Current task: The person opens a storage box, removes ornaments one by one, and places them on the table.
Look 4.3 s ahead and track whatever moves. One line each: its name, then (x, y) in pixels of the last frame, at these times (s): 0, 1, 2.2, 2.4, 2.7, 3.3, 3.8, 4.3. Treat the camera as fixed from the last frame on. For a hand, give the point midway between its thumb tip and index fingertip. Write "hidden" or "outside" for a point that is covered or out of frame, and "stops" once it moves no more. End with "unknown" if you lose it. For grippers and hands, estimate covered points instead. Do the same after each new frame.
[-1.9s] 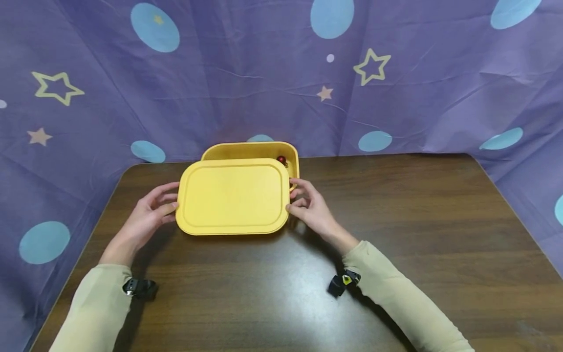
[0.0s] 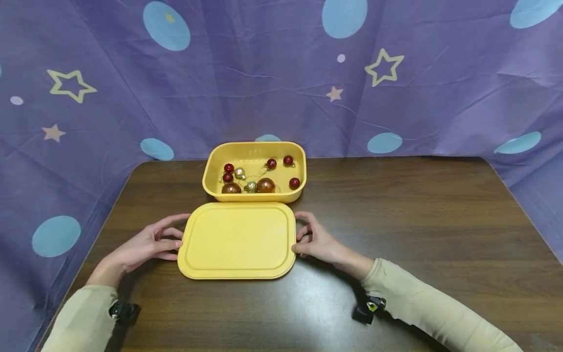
left hand: (180, 230) (187, 231) (197, 194) (199, 183) (206, 173) (214, 166) stops
right hand: (287, 232) (293, 234) (323, 231) (327, 231) (329, 231) (326, 228) (315, 208) (297, 193)

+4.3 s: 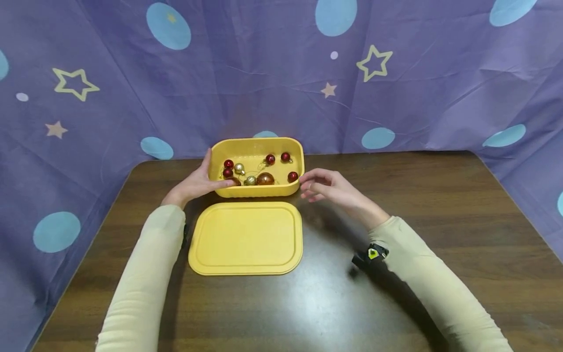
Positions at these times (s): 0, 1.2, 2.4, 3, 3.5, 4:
large copper ball ornament: (265, 180) (265, 180) (261, 175) (266, 170) (278, 168) (298, 160)
right hand: (296, 184) (256, 168) (249, 167) (257, 161) (268, 162) (288, 153)

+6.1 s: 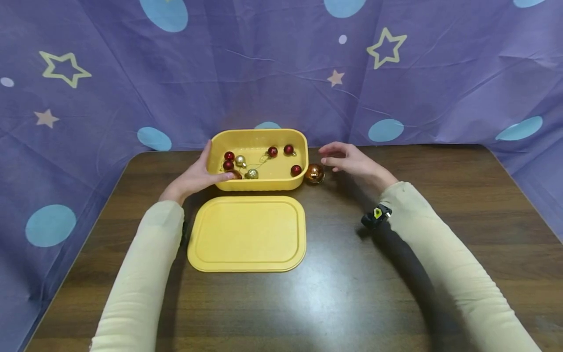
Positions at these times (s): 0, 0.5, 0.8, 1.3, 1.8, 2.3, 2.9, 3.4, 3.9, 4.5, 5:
small red ball ornament: (296, 170) (296, 170) (296, 170) (296, 170) (296, 170) (296, 170) (296, 170) (279, 175) (280, 175) (283, 174) (285, 161)
right hand: (315, 157) (292, 154) (280, 160) (270, 155) (261, 152) (262, 150) (258, 163) (256, 174) (258, 174) (268, 176) (274, 163)

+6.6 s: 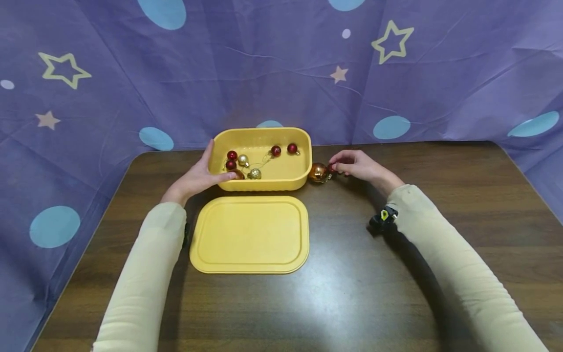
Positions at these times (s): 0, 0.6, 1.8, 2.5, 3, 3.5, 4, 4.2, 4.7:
right hand: (326, 166) (327, 165) (308, 149) (264, 163) (250, 163) (244, 167) (243, 173) (243, 173) (244, 164)

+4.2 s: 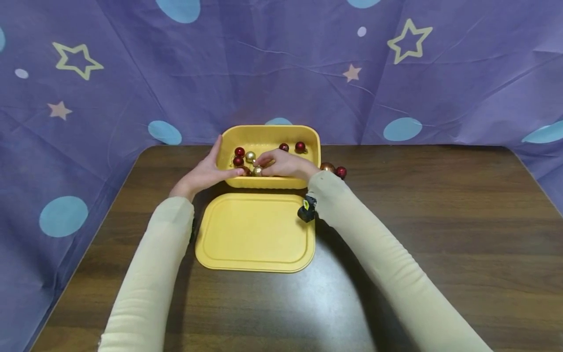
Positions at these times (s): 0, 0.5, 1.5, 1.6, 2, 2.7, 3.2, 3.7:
small gold ball ornament: (258, 171) (261, 161) (290, 154) (295, 154) (314, 157) (345, 166) (354, 174) (353, 174)
right hand: (251, 170) (252, 162) (281, 153) (286, 153) (305, 154) (336, 164) (348, 170) (347, 172)

